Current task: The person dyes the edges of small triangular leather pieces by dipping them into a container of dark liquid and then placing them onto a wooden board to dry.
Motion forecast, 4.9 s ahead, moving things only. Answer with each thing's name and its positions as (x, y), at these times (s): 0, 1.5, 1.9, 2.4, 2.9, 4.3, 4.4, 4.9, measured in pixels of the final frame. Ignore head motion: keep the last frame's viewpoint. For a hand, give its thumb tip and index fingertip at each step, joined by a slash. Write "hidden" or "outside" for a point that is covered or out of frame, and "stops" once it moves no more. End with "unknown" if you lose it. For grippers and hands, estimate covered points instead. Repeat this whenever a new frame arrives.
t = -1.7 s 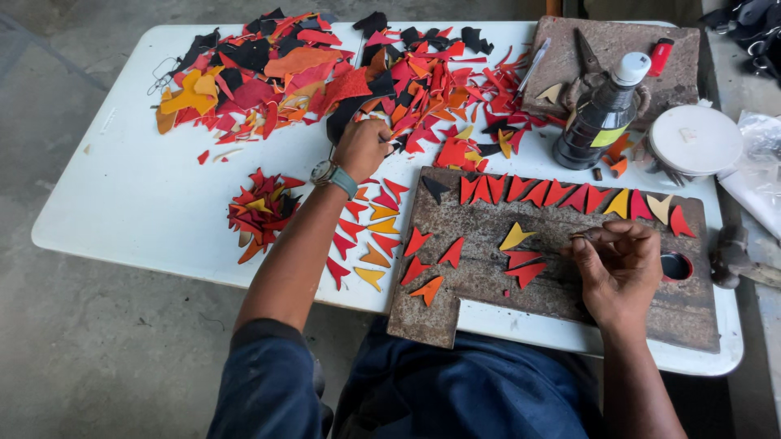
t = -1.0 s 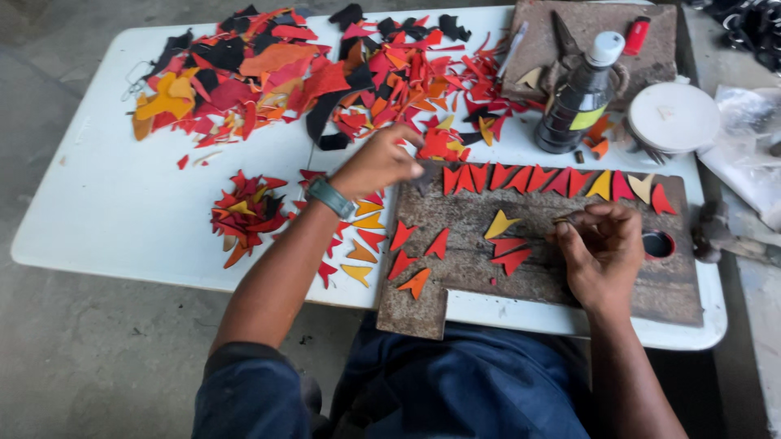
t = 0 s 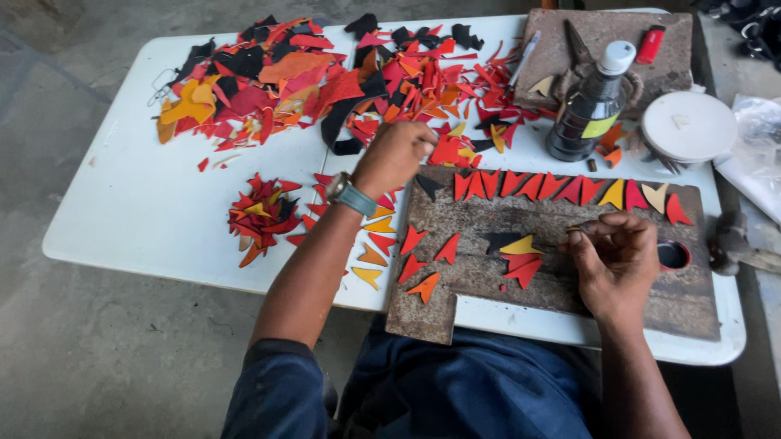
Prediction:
thin dye applicator: (582, 226) (604, 222) (604, 221) (605, 222) (603, 220) (615, 230) stops
black notched leather piece: (428, 185) (485, 224) (545, 264) (558, 265) stops
left hand: (429, 148)/(432, 145) (482, 222)/(489, 211) (544, 248)/(542, 237) (376, 131)/(381, 124) (382, 117)/(388, 103) (543, 278)/(553, 252) (537, 281)/(545, 256) (447, 148)/(455, 141)
right hand: (578, 235)/(608, 219) (598, 227)/(636, 220) (601, 228)/(637, 223) (601, 229)/(638, 225) (600, 228)/(635, 224) (613, 234)/(651, 224) stops

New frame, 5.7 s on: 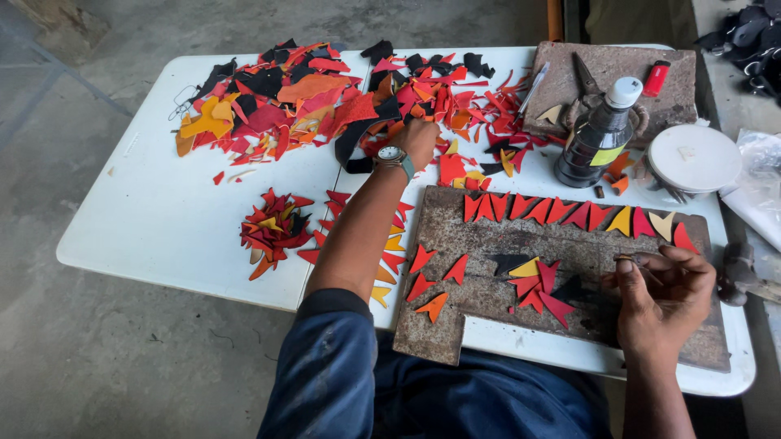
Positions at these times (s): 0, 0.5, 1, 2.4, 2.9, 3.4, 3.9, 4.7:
orange notched leather piece: hidden (432, 116) (523, 233) (572, 269) stops
long black leather scrap: (350, 138) (350, 138) (350, 138) (384, 108) (375, 114) (381, 111) (384, 115) (375, 119)
left hand: (425, 142)/(434, 136) (431, 131)/(434, 127) (516, 244)/(514, 232) (369, 132)/(375, 124) (355, 130)/(354, 132) (363, 140)/(375, 131) (373, 125)/(367, 121) (378, 147)/(373, 147)

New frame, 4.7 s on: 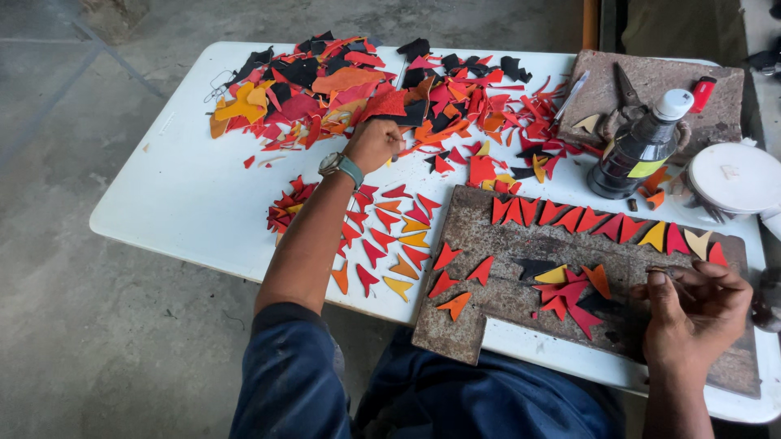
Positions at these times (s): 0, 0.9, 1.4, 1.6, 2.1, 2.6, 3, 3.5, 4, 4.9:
long black leather scrap: (406, 116) (370, 127) (370, 127) (370, 127) (377, 122) (382, 120) (376, 121) (377, 120) (390, 119) (368, 129)
left hand: (405, 144)/(401, 144) (594, 265)/(591, 270) (501, 189)/(503, 186) (404, 135)/(412, 127) (351, 142)/(352, 129) (371, 149)/(377, 142) (375, 156)/(389, 146) (383, 139)/(382, 136) (388, 128)/(390, 117) (461, 131)/(462, 136)

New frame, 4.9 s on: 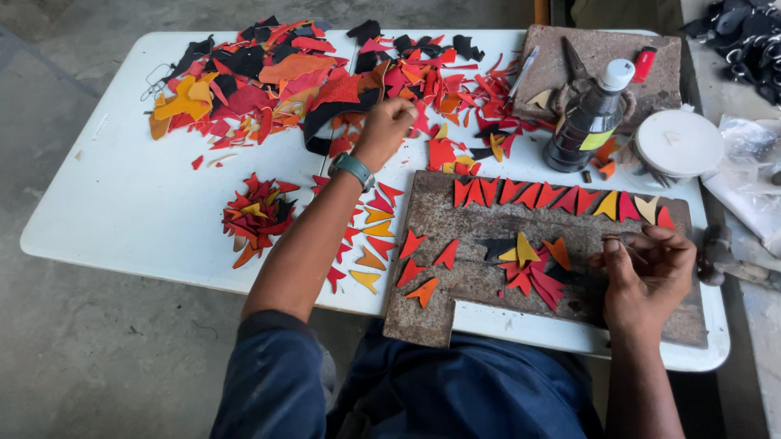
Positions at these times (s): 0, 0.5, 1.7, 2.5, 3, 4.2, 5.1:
yellow notched leather piece: hidden hidden hidden (438, 136) (440, 140) (528, 237) (528, 237)
left hand: (416, 111)/(418, 116) (555, 246)/(562, 235) (479, 217)/(474, 217) (405, 103)/(398, 86) (431, 138)/(441, 137) (475, 150)/(477, 147) (441, 167)/(428, 156)

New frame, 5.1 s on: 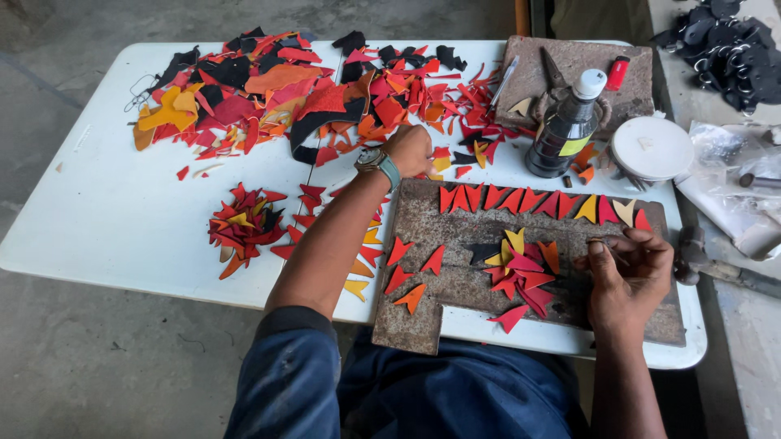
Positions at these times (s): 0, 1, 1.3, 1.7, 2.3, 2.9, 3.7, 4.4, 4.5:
amber notched leather piece: hidden hidden (441, 135) (433, 127) (477, 181) (537, 256) stops
left hand: (429, 172)/(415, 162) (473, 145)/(476, 145) (443, 134)/(450, 122) (426, 131)/(439, 115) (442, 138)/(441, 136) (543, 256)/(536, 245) (515, 298)/(520, 292) (448, 142)/(448, 136) (441, 138)/(441, 134)

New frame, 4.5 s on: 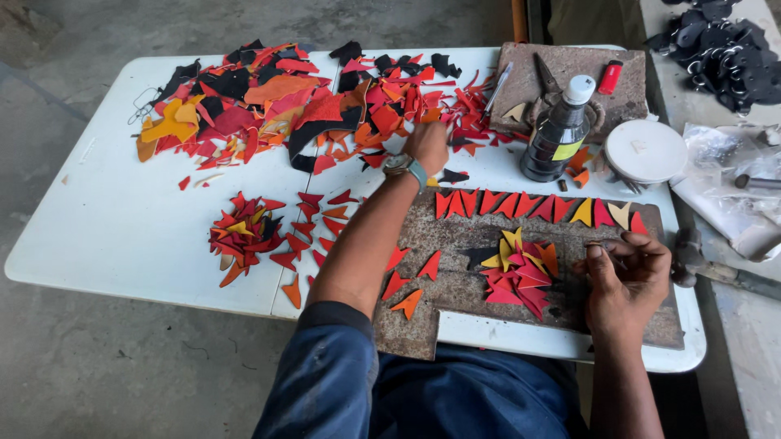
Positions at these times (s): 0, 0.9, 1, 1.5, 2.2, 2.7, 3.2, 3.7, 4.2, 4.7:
red-orange notched leather piece: (470, 149) (478, 155) (501, 196) (528, 272) (528, 272) (528, 272) hidden hidden hidden hidden
dark gray notched leather piece: (454, 177) (454, 177) (454, 176) (452, 169) (450, 160) (518, 267) (527, 267) stops
left hand: (441, 142)/(441, 139) (468, 152)/(472, 151) (490, 189)/(490, 186) (473, 164)/(479, 158) (454, 155)/(458, 153) (525, 252)/(519, 246) (418, 154)/(434, 145) (416, 170)/(419, 161) (338, 149)/(346, 136) (351, 150)/(374, 128)

